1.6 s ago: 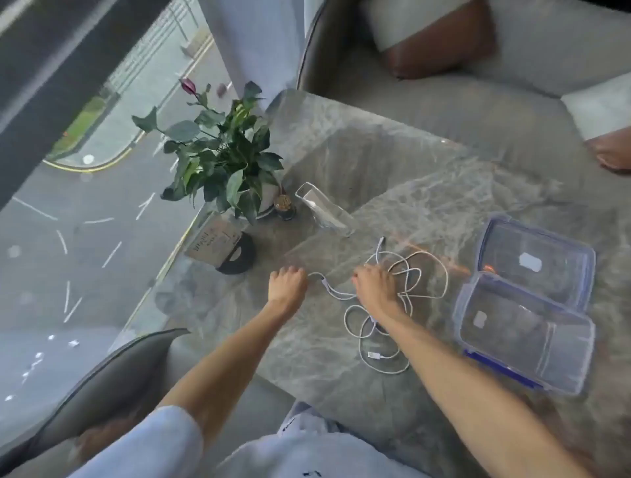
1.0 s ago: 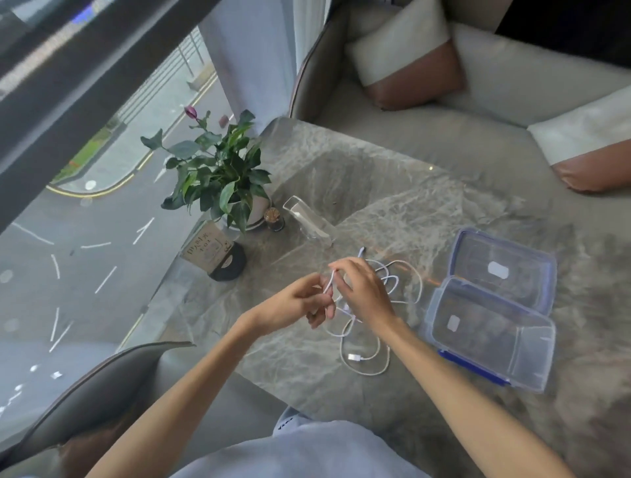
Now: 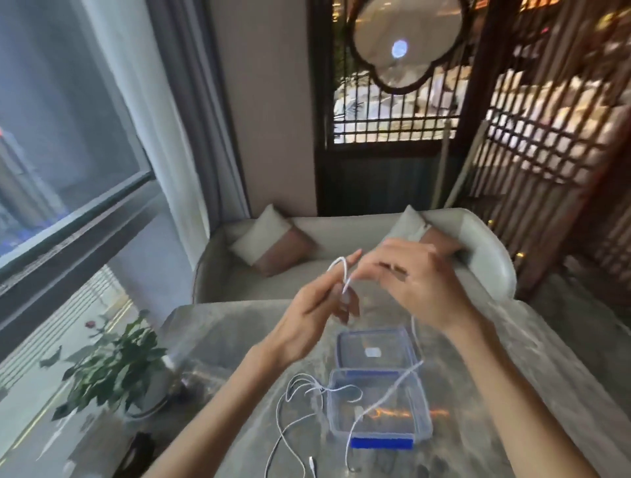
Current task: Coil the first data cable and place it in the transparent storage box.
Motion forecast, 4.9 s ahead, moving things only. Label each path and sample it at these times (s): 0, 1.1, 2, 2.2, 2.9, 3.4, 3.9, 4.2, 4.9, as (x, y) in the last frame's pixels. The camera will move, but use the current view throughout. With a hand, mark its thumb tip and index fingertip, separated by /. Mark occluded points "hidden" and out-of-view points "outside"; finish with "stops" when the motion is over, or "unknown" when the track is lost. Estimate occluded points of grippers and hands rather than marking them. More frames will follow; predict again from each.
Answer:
white data cable: (347, 281) (360, 260) (346, 244) (361, 232) (340, 216) (358, 237) (330, 194) (345, 178) (325, 160)
left hand: (346, 283)/(363, 262) (372, 292)/(370, 277) (369, 248)/(364, 252) (346, 239)/(387, 224) (317, 198)/(364, 211) (351, 213)/(380, 244) (339, 179)/(356, 179) (351, 187)/(357, 173) (336, 164)/(350, 157)
right hand: (356, 263)/(355, 273) (359, 238)/(354, 230) (354, 226)/(360, 215) (340, 181)/(352, 186) (335, 184)/(341, 203) (356, 189)/(355, 197) (354, 232)/(342, 219) (369, 213)/(365, 204) (352, 169)/(316, 172)

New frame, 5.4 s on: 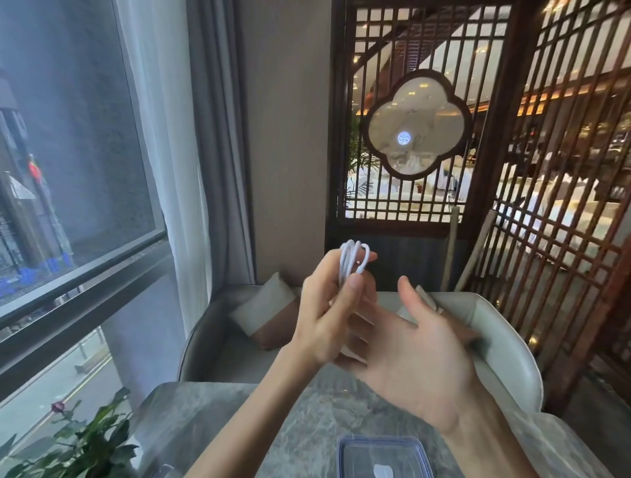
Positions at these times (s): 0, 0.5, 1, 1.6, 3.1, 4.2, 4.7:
white data cable: (353, 262) (352, 302) (369, 302) (356, 333) (369, 330) (363, 342) (362, 347)
left hand: (354, 268)/(369, 256) (344, 280)/(356, 305) (328, 269)/(352, 284) (343, 318)/(356, 318) (359, 320)/(357, 351) (364, 339)/(348, 325) (354, 344)/(352, 340)
right hand: (387, 278)/(331, 288) (359, 306)/(351, 274) (382, 306)/(370, 296) (377, 320)/(379, 297) (370, 322)/(369, 312) (367, 321)/(365, 309) (364, 334)/(359, 317)

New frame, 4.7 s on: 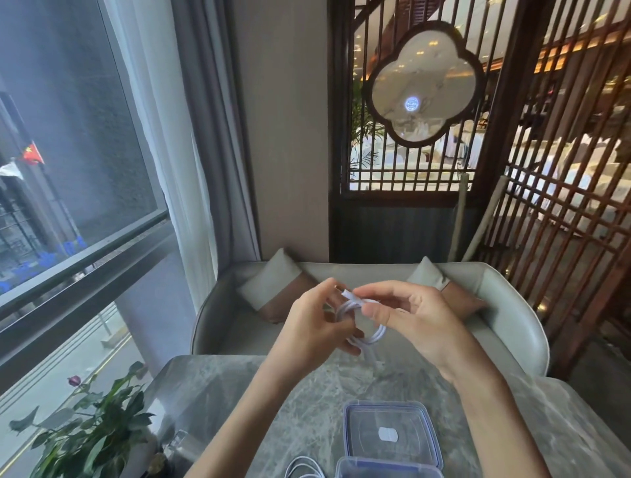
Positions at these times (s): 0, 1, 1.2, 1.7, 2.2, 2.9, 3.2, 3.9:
white data cable: (358, 319) (352, 302) (344, 299) (331, 257) (342, 274) (327, 336) (341, 475) outside
left hand: (350, 316)/(348, 312) (327, 277)/(325, 289) (309, 269)/(308, 283) (321, 245)/(314, 226) (327, 260)/(336, 236) (318, 340)/(314, 311) outside/(278, 470) outside
right hand: (359, 306)/(353, 289) (361, 290)/(352, 276) (358, 289)/(347, 275) (354, 253)/(350, 241) (362, 261)/(358, 238) (345, 340)/(336, 324) outside outside

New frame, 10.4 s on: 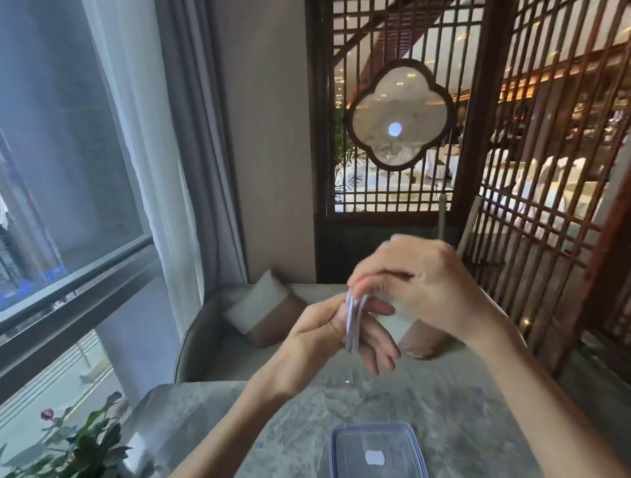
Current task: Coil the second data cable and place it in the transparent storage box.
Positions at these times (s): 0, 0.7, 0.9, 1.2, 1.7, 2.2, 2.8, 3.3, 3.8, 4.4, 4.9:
white data cable: (353, 317) (325, 286) (331, 287) (329, 311) (345, 307) (354, 302) (354, 302) (356, 306) (356, 297) (351, 296) (342, 298)
left hand: (353, 302)/(384, 312) (327, 281)/(347, 283) (319, 278)/(340, 293) (317, 298)/(323, 313) (335, 286)/(348, 305) (346, 292)/(371, 294) (347, 288)/(354, 305) (351, 304)/(358, 295) (344, 299)/(347, 300) (359, 309)/(343, 318) (330, 300)/(329, 274)
right hand: (355, 277)/(354, 279) (341, 318)/(320, 296) (352, 304)/(324, 297) (344, 303)/(328, 294) (352, 297)/(345, 307) (369, 299)/(355, 286) (368, 303)/(347, 280) (363, 288)/(345, 285) (359, 277)/(346, 274) (347, 274)/(352, 288) (345, 280)/(345, 289)

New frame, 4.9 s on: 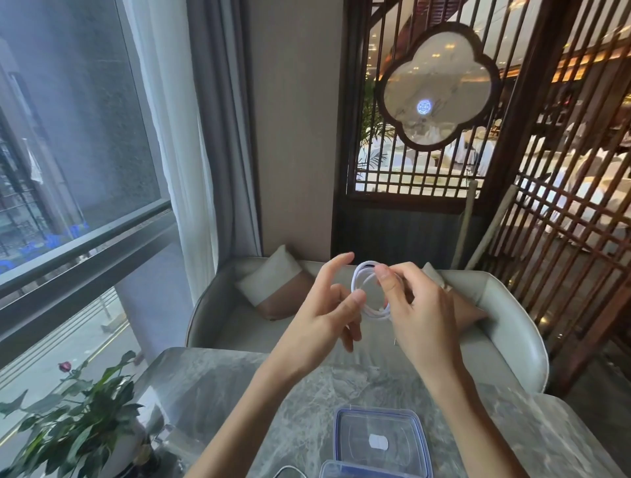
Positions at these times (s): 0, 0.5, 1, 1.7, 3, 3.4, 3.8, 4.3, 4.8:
white data cable: (375, 290) (374, 310) (372, 306) (391, 322) (387, 332) (374, 333) (375, 341) (375, 340) (352, 341)
left hand: (362, 291)/(361, 261) (357, 288)/(368, 321) (357, 283)/(352, 310) (375, 295)/(373, 323) (372, 305)/(360, 346) (364, 309)/(348, 348) (367, 317)/(352, 349) (363, 321)/(350, 344) (342, 329)/(345, 299)
right hand: (381, 270)/(377, 279) (372, 285)/(366, 284) (392, 310)/(368, 283) (406, 317)/(385, 298) (393, 336)/(388, 319) (394, 330)/(376, 314) (372, 345)/(370, 320) (372, 350)/(393, 313) (365, 352)/(354, 331)

